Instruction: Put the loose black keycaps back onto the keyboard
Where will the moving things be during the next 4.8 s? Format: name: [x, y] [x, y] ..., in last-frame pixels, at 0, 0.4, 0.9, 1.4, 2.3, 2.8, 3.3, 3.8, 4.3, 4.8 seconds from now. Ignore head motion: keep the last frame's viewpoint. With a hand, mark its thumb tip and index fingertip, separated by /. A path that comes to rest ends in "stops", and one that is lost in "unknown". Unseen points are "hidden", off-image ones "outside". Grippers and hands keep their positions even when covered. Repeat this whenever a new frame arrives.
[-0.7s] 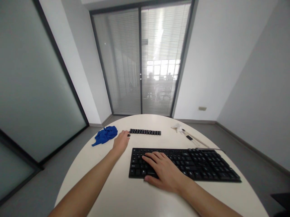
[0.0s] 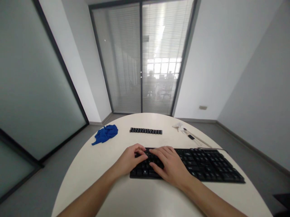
black keyboard: [185, 165] [185, 165] [185, 165] [185, 165] [185, 165] [185, 165] [185, 165] [185, 165] [171, 163] [166, 162]
black keycap: [146, 151] [149, 156] [138, 152] [136, 153] [136, 153] hidden hidden hidden hidden hidden
left hand: [146, 156]/[146, 151] [149, 159]/[150, 157] [137, 154]/[140, 153] [136, 154]/[138, 153] [138, 154]/[136, 158] [136, 154]/[136, 144] [138, 153]/[141, 145] [140, 156]/[143, 146] [135, 151]/[139, 144] [138, 154]/[139, 145]
right hand: [152, 162]/[149, 152] [151, 160]/[151, 157] [148, 174]/[145, 155] [149, 178]/[144, 156] [149, 177]/[144, 156] [148, 180]/[144, 156] [149, 180]/[144, 156] [150, 185]/[146, 154] [138, 177]/[139, 151] [158, 145]/[158, 138]

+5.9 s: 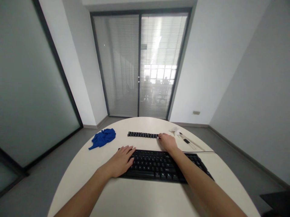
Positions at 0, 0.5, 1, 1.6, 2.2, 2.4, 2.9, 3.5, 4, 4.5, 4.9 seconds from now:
black keycap: [159, 138] [167, 147] [167, 153] [162, 155] [161, 154] [161, 155] hidden hidden hidden hidden hidden
left hand: [134, 158]/[136, 149] [150, 162]/[149, 149] [160, 168]/[160, 157] [159, 169]/[159, 157] [159, 168]/[159, 157] [159, 169]/[159, 157] [161, 172]/[159, 155] [155, 166]/[158, 155] stops
right hand: [161, 138]/[160, 138] [168, 147]/[166, 146] [167, 152]/[165, 153] [162, 156]/[161, 157] [162, 157]/[160, 156] [162, 157]/[159, 156] [163, 173]/[159, 155] [162, 183]/[157, 155] [164, 183]/[158, 156] [163, 151]/[162, 148] [160, 140]/[158, 137]

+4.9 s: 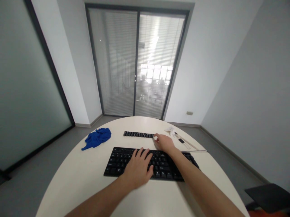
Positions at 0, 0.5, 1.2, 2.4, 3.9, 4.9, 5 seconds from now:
black keycap: [152, 137] [154, 138] [154, 153] [155, 153] [155, 153] hidden hidden
right hand: [156, 140]/[155, 136] [155, 139]/[154, 138] [156, 155]/[154, 153] [157, 154]/[153, 153] [157, 154]/[154, 153] [156, 159]/[153, 157] [156, 160]/[153, 159]

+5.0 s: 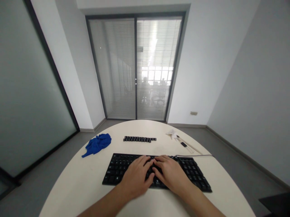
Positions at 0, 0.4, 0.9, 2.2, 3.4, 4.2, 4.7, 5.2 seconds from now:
black keycap: [150, 142] [150, 142] [150, 142] [149, 160] [150, 160] [151, 163] hidden hidden
left hand: [151, 175]/[154, 162] [151, 174]/[154, 163] [149, 143]/[151, 141] [146, 161]/[150, 160] [147, 161]/[149, 161] [150, 166]/[152, 165] [151, 163]/[152, 167] [148, 150]/[149, 150]
right hand: [155, 168]/[152, 166] [154, 170]/[151, 166] [155, 167]/[153, 165] [156, 165]/[152, 160] [156, 166]/[152, 162] [157, 165]/[153, 163] [156, 166]/[154, 165] [156, 166]/[154, 166]

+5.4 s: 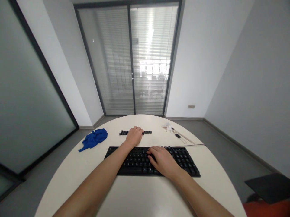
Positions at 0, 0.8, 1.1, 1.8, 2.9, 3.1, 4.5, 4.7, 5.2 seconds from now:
black keycap: [143, 134] [145, 137] [136, 146] [140, 150] hidden hidden hidden hidden hidden
left hand: [142, 135]/[144, 134] [144, 137]/[146, 137] [137, 148]/[139, 146] [139, 152]/[142, 150] [138, 154]/[142, 153] [139, 155]/[143, 153] [139, 142]/[140, 140] [140, 134]/[142, 132] [141, 134]/[142, 136]

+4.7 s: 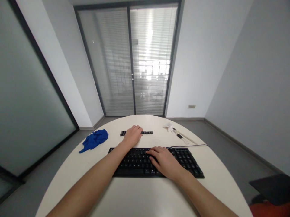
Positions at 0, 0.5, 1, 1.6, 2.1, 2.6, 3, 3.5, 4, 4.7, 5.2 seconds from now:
black keycap: [141, 134] [140, 138] [138, 143] [138, 151] [139, 152] [138, 152] [139, 153] hidden hidden hidden hidden
left hand: [141, 135]/[142, 133] [142, 135]/[143, 136] [137, 143]/[140, 142] [137, 151]/[140, 150] [137, 153]/[141, 152] [138, 153]/[140, 153] [138, 154]/[141, 153] [139, 159]/[142, 155] [142, 171]/[142, 154] [137, 135]/[139, 133] [140, 135]/[142, 135]

